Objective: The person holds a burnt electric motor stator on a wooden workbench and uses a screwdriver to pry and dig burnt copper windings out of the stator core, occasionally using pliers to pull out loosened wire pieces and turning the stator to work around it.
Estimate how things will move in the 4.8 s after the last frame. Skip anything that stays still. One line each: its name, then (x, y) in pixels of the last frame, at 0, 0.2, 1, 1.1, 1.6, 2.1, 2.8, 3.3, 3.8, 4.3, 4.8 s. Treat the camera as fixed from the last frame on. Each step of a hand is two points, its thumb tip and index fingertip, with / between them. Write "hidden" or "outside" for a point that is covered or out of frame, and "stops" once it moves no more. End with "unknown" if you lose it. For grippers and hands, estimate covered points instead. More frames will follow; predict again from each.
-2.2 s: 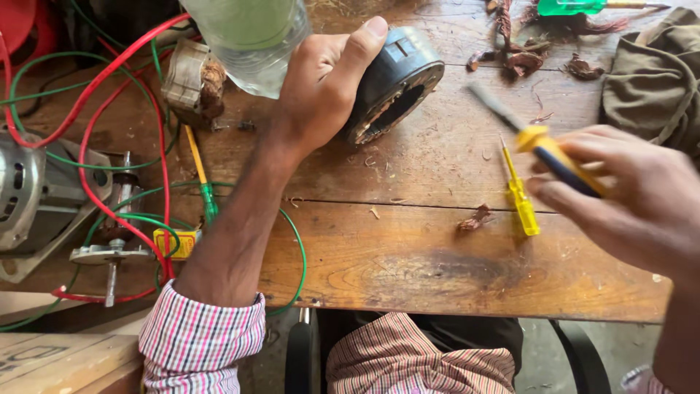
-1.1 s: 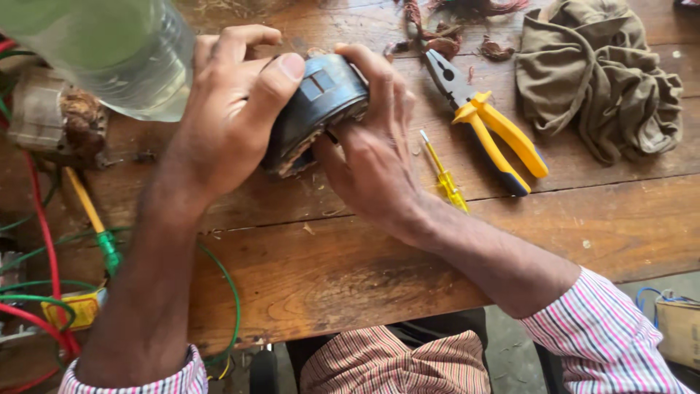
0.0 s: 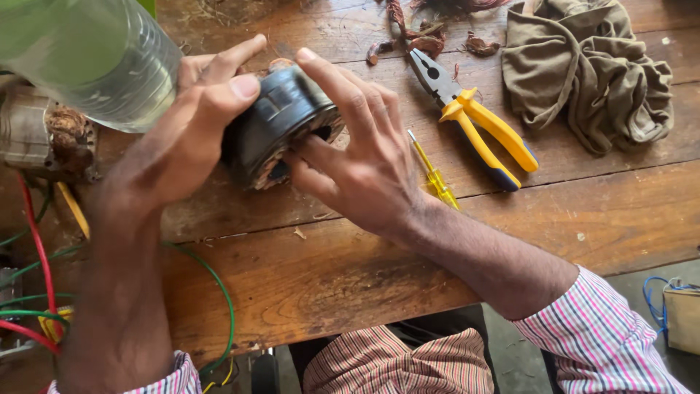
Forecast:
left hand: (245, 88)/(257, 42) (238, 94)/(261, 55) (244, 88)/(253, 77) (247, 89)/(254, 81) (248, 87)/(252, 78) (251, 91)/(261, 81) (253, 91)/(258, 73) (255, 91)/(259, 75) (258, 90)/(261, 74) (257, 90)/(260, 73) (262, 94)/(268, 87)
right hand: (297, 163)/(306, 142) (307, 162)/(304, 146) (303, 157)/(299, 128) (298, 161)/(295, 127) (298, 157)/(288, 90) (298, 163)/(288, 141) (312, 178)/(299, 156) (318, 172)/(297, 149) (312, 156)/(310, 136) (304, 167)/(301, 154) (311, 154)/(307, 135)

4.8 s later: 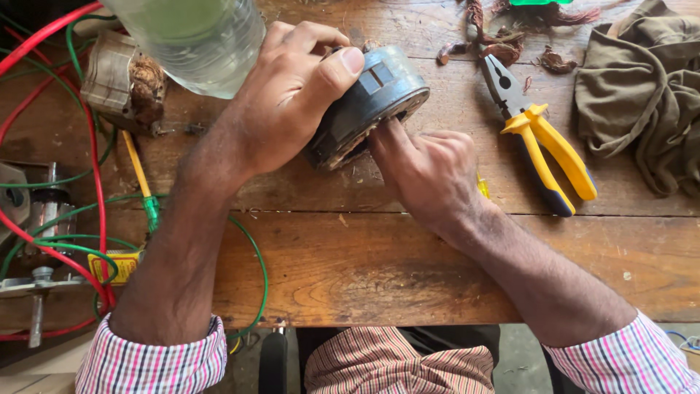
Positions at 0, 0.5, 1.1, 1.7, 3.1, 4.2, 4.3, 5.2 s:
small yellow screwdriver: (482, 186) (482, 186) (482, 172) (423, 149) (414, 148) (410, 144) stops
left hand: (350, 71)/(347, 65) (348, 67)/(350, 65) (348, 64)/(343, 56) (349, 66)/(349, 71) (345, 71)/(348, 73) (343, 68)/(345, 67) (342, 65)/(344, 59) (346, 67)/(346, 79)
right hand: (374, 140)/(375, 120) (431, 122)/(445, 132) (476, 194)/(473, 160) (396, 145)/(411, 135) (389, 148)/(393, 136) (398, 144)/(397, 144) (397, 143)/(395, 145) (401, 146)/(402, 136)

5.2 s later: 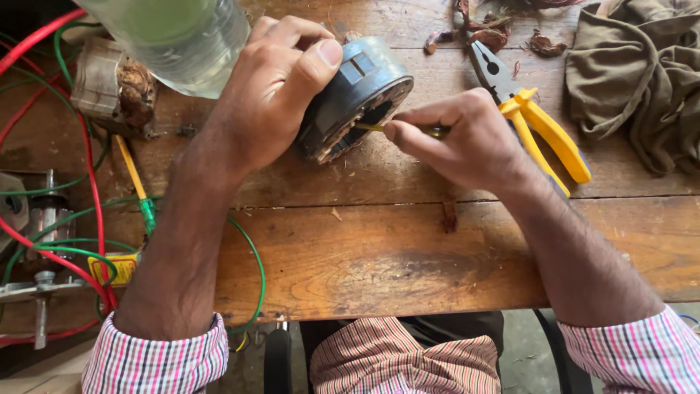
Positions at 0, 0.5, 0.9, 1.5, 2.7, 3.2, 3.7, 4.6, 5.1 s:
blue-grey motor stator: (353, 98) (355, 98) (354, 99) (346, 101) (354, 97) (363, 92) (360, 87) (360, 81) (353, 82)
small yellow screwdriver: (402, 129) (404, 134) (387, 130) (413, 154) hidden (397, 164) hidden hidden (393, 141)
left hand: (329, 56)/(332, 69) (327, 52)/(331, 57) (326, 55)/(335, 51) (316, 72)/(336, 46) (347, 48)/(313, 88) (391, 85)/(391, 20) (398, 68)/(369, 32) (400, 59)/(361, 17) (381, 101)/(359, 2)
right hand: (392, 134)/(393, 124) (391, 142)/(393, 126) (395, 128)/(393, 142) (400, 163)/(410, 151) (381, 177)/(377, 147) (382, 184)/(370, 145) (390, 176)/(384, 134) (395, 166)/(390, 136) (394, 158)/(387, 123)

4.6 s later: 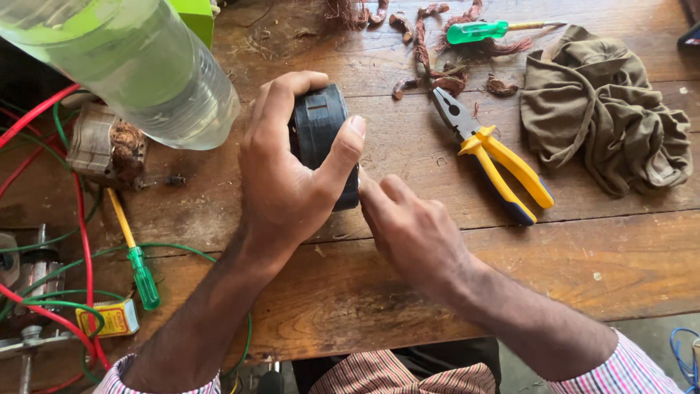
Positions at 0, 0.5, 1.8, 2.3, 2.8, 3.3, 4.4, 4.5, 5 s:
small yellow screwdriver: hidden (362, 187) (350, 183) (353, 175) (379, 184) (377, 188) (385, 184) (391, 183) (358, 188)
left hand: (356, 120)/(321, 88) (341, 158)/(317, 77) (320, 177)/(298, 159) (325, 178)/(304, 159) (323, 183)/(304, 155) (323, 182)/(300, 159) (330, 170)/(303, 161) (332, 172)/(311, 157) (328, 171)/(307, 162)
right hand: (368, 208)/(362, 181) (365, 202)/(355, 171) (361, 180)/(353, 194) (363, 174)/(364, 191) (365, 184)/(368, 177) (365, 193)/(366, 183) (370, 185)/(375, 176) (377, 186)/(382, 176) (340, 194)/(335, 168)

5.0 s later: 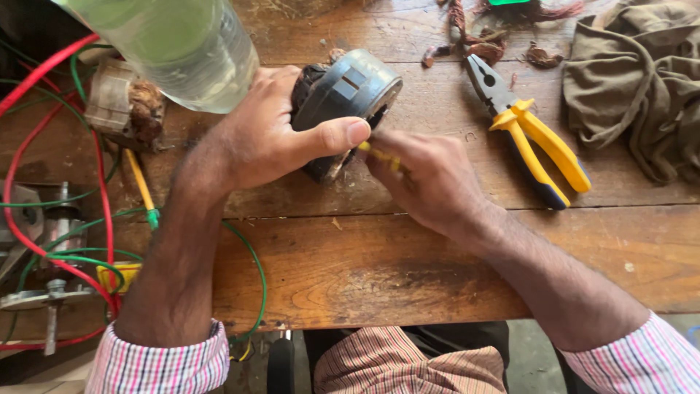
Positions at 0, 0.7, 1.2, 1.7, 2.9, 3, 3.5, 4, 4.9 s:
small yellow screwdriver: (383, 158) (368, 151) (359, 147) (364, 148) (369, 151) (370, 150) (369, 153) (379, 149) (368, 151)
left hand: (355, 135)/(331, 127) (353, 138)/(334, 123) (353, 139)/(332, 125) (354, 139)/(333, 125) (351, 140)/(327, 128) (353, 139)/(330, 128) (355, 137)/(334, 124) (354, 137)/(337, 123) (357, 134)/(347, 131)
right hand: (364, 164)/(360, 135) (363, 165)/(366, 139) (357, 159)/(365, 119) (359, 162)/(366, 115) (361, 159)/(373, 135) (363, 158)/(373, 136) (363, 161)/(372, 132) (356, 155)/(359, 136) (345, 165)/(352, 139)

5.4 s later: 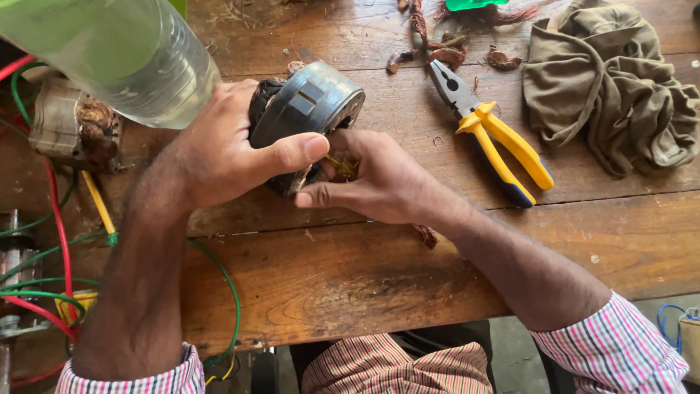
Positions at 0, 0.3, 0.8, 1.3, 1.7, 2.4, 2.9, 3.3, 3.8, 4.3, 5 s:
small yellow screwdriver: (338, 164) (342, 160) (364, 156) (387, 146) (376, 180) (367, 174) (378, 170) (370, 175) (365, 174) stops
left hand: (313, 153)/(300, 135) (312, 149)/(296, 136) (320, 149)/(282, 105) (316, 148)/(289, 111) (316, 150)/(292, 134) (315, 151)/(289, 137) (314, 146)/(292, 131) (314, 148)/(290, 132) (316, 158)/(304, 108) (310, 161)/(295, 101) (308, 163)/(296, 127)
right hand: (304, 205)/(309, 166) (302, 200)/(324, 185) (336, 165)/(339, 164) (366, 169)/(362, 139) (364, 181)/(351, 163) (360, 178)/(345, 162) (361, 171)/(357, 153) (360, 178)/(350, 163) (351, 177)/(345, 158) (344, 179)/(341, 160) (334, 168)/(331, 150)

